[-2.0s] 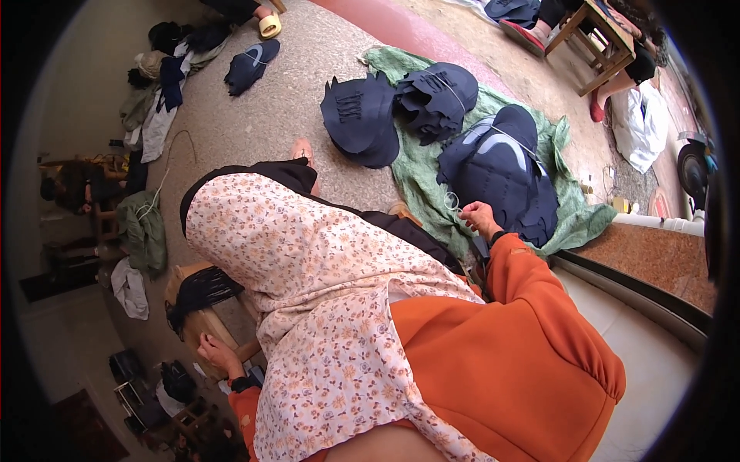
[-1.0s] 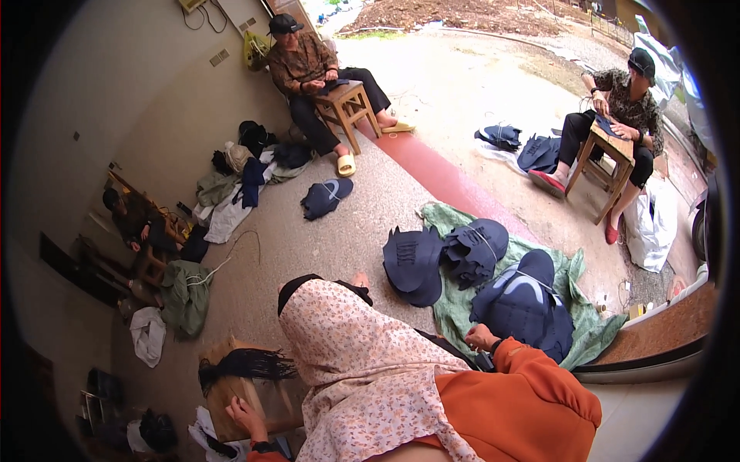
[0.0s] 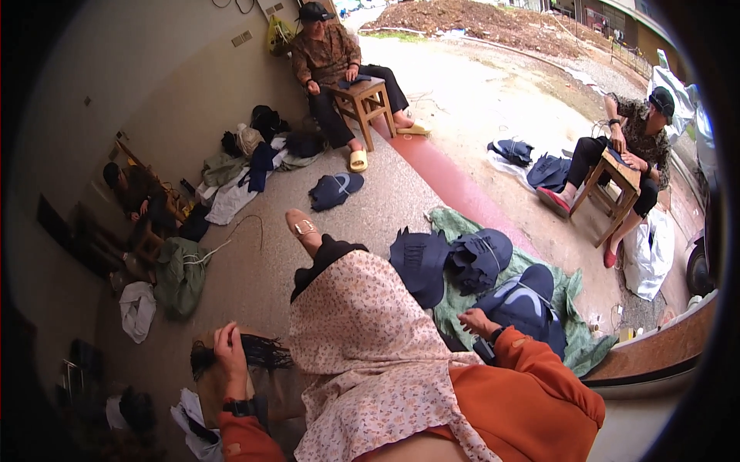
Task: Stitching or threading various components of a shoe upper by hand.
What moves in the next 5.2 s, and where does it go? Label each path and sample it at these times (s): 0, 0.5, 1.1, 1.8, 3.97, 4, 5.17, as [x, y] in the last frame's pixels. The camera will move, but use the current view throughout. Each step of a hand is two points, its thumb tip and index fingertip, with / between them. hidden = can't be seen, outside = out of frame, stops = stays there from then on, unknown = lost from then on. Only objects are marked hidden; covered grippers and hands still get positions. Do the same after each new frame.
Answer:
stack of navy laced shoe uppers: [419, 266] [419, 266] [419, 266] [421, 267] [403, 273] [404, 269] [367, 322]
left hand: [235, 329]/[235, 325] [333, 256]/[335, 257] [365, 269]/[366, 275] [409, 266]/[410, 266] [386, 273]/[394, 279] [386, 268]/[395, 274] [318, 346]/[305, 305]
right hand: [458, 316]/[460, 322] [454, 290]/[455, 296] [441, 270]/[447, 277] [436, 265]/[446, 263] [412, 277]/[413, 276] [413, 272]/[414, 271] [430, 318]/[413, 312]

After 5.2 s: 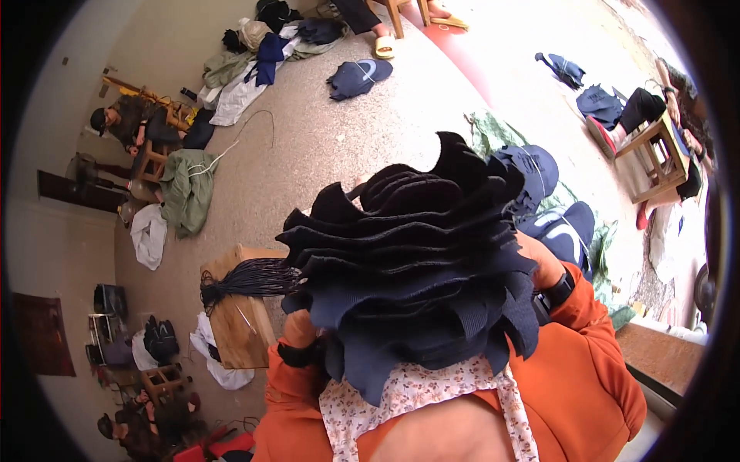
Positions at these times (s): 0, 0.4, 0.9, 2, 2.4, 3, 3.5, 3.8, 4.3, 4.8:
stack of navy laced shoe uppers: [410, 271] [411, 281] [411, 243] [417, 288] [395, 274] [383, 230] [379, 254] [363, 264] [374, 257] [370, 262]
left hand: [346, 303]/[326, 244] [342, 299]/[320, 241] [334, 289]/[314, 229] [403, 271]/[407, 173] [365, 258]/[372, 215] [338, 231]/[344, 219] [355, 284]/[347, 243] [329, 269]/[312, 237] [323, 246]/[304, 220] [330, 266]/[317, 230]
right hand: [488, 272]/[467, 258] [500, 297]/[475, 260] [497, 268]/[484, 251] [395, 241]/[381, 232] [483, 279]/[454, 260] [419, 154]/[404, 165] [397, 246]/[403, 178] [377, 274]/[389, 184] [349, 146]/[336, 144] [321, 172]/[310, 182]

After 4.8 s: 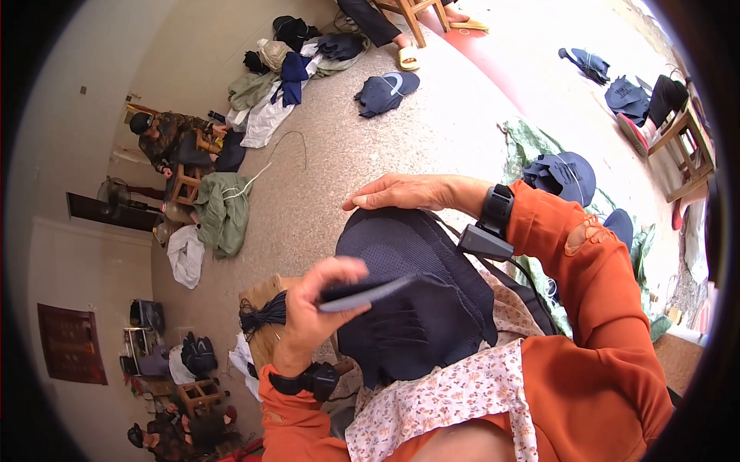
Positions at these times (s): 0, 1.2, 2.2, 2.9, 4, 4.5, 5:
stack of navy laced shoe uppers: [410, 295] [416, 298] [416, 299] [425, 299] [396, 306] [411, 301] [404, 305]
left hand: [369, 303]/[355, 266] [365, 300]/[358, 279] [364, 255]/[346, 217] [367, 243]/[357, 209] [321, 283]/[324, 254] [336, 286]/[321, 246] [328, 275]/[330, 247]
right hand: [358, 203]/[347, 210] [366, 217]/[349, 221] [374, 194]/[364, 196] [555, 264]/[554, 265] [550, 285]/[552, 280] [547, 284]/[547, 280] [545, 279]/[549, 277]

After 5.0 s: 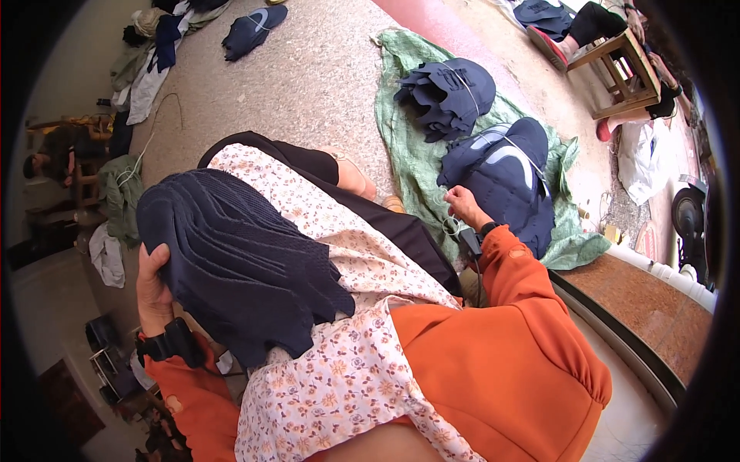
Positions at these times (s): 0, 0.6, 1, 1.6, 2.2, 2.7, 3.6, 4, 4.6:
stack of navy laced shoe uppers: [240, 260] [219, 268] stops
white rubber band: [449, 211] [227, 105] [152, 211] [129, 223] [151, 172] [174, 163] [181, 207] [210, 223] [207, 237]
left hand: [162, 246]/[169, 214] [144, 211]/[121, 166] [144, 219]/[148, 189] [117, 243]/[119, 244] [145, 190]/[145, 215] [157, 184]/[185, 184] [171, 226]/[150, 264] [182, 268]/[171, 295] [220, 285]/[184, 295]
right hand: [445, 196]/[449, 195] [247, 114]/[254, 116] [135, 200]/[151, 190] [139, 214]/[152, 203] [175, 153]/[193, 138] [174, 146]/[206, 162] [199, 165]/[213, 156] [266, 164]/[278, 176] [277, 275]/[289, 208]

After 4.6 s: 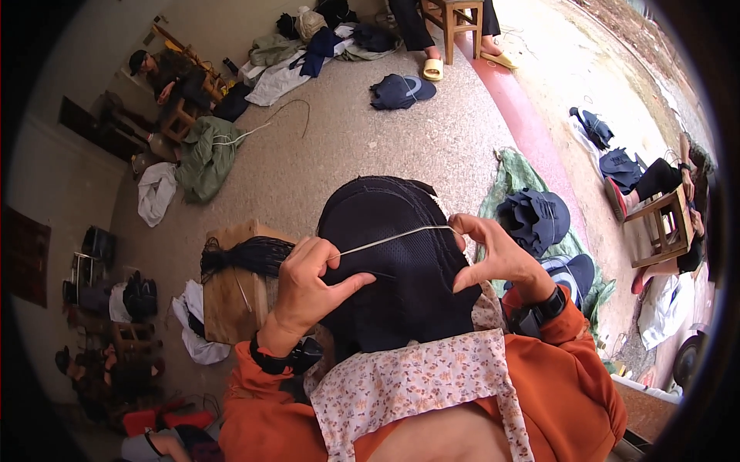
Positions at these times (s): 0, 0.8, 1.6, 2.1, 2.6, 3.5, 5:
stack of navy laced shoe uppers: [391, 266] [391, 266] [391, 266] [391, 266] [391, 266] [391, 262] [435, 325]
white rubber band: [395, 237] [404, 265] [397, 274] [406, 288] [394, 280] [407, 284] [423, 286]
left hand: [368, 280]/[331, 270] [387, 299]/[344, 290] [392, 281]/[348, 285] [364, 302]/[331, 308] [322, 271]/[329, 260] [346, 281]/[337, 275] [382, 356]/[359, 351]
right hand: [450, 287]/[468, 249] [444, 272]/[471, 260] [439, 294]/[450, 281] [463, 250]/[469, 254] [445, 235]/[448, 246] [448, 242]/[446, 234] [449, 255]/[435, 256]

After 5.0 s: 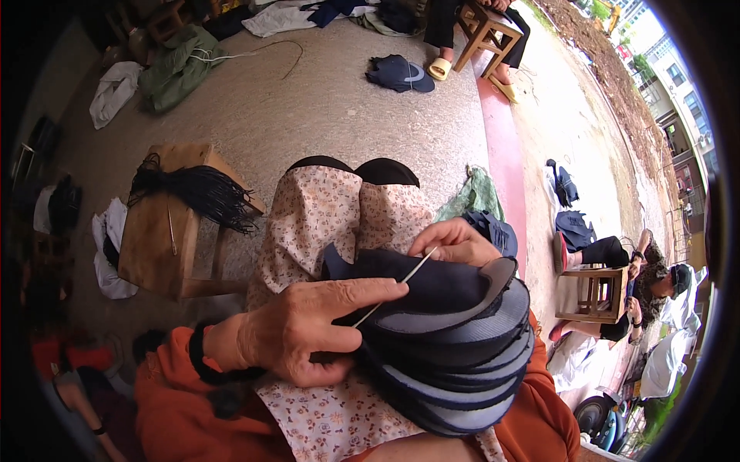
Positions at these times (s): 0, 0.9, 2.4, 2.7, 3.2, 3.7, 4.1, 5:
stack of navy laced shoe uppers: [439, 335] [452, 327] [476, 263] [441, 234] [399, 249] [406, 250] [385, 237] [402, 255]
white rubber band: [405, 281] hidden [386, 308] [382, 226] [372, 222] [381, 224] [366, 224] [382, 246]
left hand: [346, 353]/[322, 344] [321, 295]/[313, 306] [292, 308]/[335, 223] [353, 223]/[339, 180] [333, 237]/[321, 199] [335, 237]/[323, 185] [366, 174]/[344, 160] [379, 198]/[340, 159]
right hand: [432, 254]/[415, 250] [437, 285]/[417, 258] [461, 343]/[438, 254] [436, 234]/[422, 207] [419, 237]/[419, 202] [429, 246]/[433, 225] [414, 232]/[419, 221] [419, 272]/[431, 261]

